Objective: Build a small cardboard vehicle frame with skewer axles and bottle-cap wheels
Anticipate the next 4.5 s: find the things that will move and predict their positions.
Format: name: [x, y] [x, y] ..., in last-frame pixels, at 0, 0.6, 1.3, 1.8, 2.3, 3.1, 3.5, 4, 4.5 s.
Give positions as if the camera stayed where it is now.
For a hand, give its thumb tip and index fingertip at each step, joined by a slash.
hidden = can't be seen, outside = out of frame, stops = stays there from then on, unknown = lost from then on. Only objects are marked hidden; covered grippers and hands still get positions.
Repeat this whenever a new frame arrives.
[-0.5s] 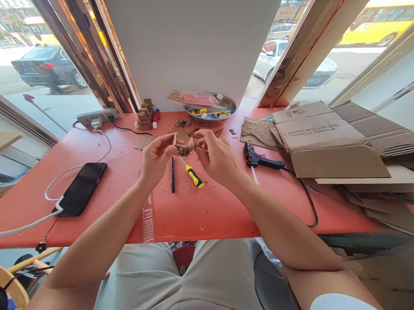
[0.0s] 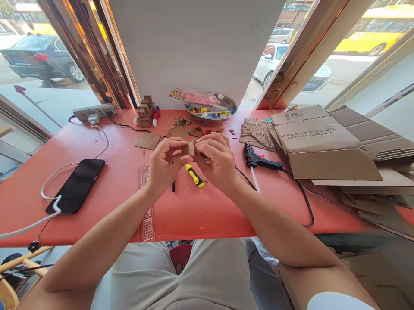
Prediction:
left hand: [197, 159]/[185, 146] [192, 156]/[189, 143] [195, 157]/[189, 143] [200, 166]/[191, 147] [195, 160]/[189, 144] [201, 164]/[193, 148] [198, 161]/[187, 145] [193, 152]/[190, 158] [182, 144]/[180, 148]
right hand: [189, 149]/[186, 156] [188, 149]/[185, 154] [189, 149]/[185, 152] [191, 152]/[187, 159] [190, 151]/[187, 155] [193, 153]/[191, 163] [192, 151]/[186, 155] stops

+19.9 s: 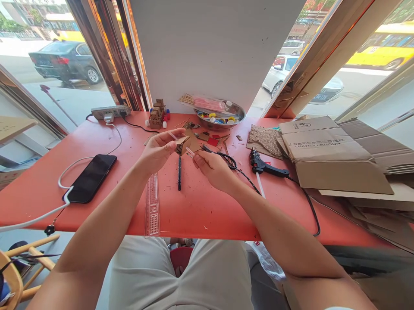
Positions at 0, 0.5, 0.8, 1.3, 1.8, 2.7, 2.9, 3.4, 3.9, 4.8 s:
small cardboard frame piece: [180, 144] [179, 143] [179, 142] [187, 150] [189, 148] [193, 169] stops
thin pink straw: [186, 147] [185, 148] [186, 148] [196, 153] [198, 151] hidden hidden hidden hidden [210, 168]
yellow and black screwdriver: [208, 169] [208, 169] [208, 169] [208, 169] [208, 169] [208, 169] [208, 169] [208, 169] [208, 169] [225, 166]
left hand: [177, 141]/[182, 133] [175, 135]/[178, 128] [173, 133]/[178, 127] [185, 149]/[186, 138] [186, 148]/[184, 136] [189, 170]/[193, 168] stops
right hand: [190, 155]/[197, 166] [188, 154]/[198, 166] [189, 154]/[198, 166] [197, 156]/[212, 164] [200, 155]/[212, 163] [197, 171]/[195, 169] [197, 172]/[197, 169] [199, 172]/[198, 170] [200, 173]/[196, 168] [225, 172]/[216, 173]

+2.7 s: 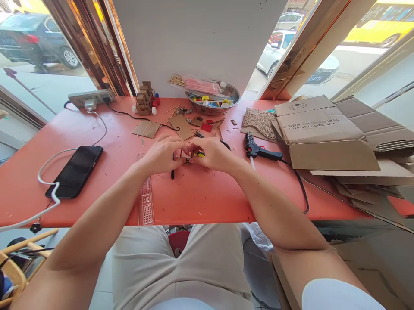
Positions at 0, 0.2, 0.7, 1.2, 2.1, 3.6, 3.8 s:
yellow and black screwdriver: [201, 155] [201, 155] [201, 155] [201, 155] [219, 152] hidden hidden
right hand: [191, 158]/[188, 156] [190, 160]/[190, 156] [193, 160]/[191, 158] [194, 161]/[190, 155] [219, 158]/[211, 159] [198, 158]/[190, 149] [199, 155]/[195, 154]

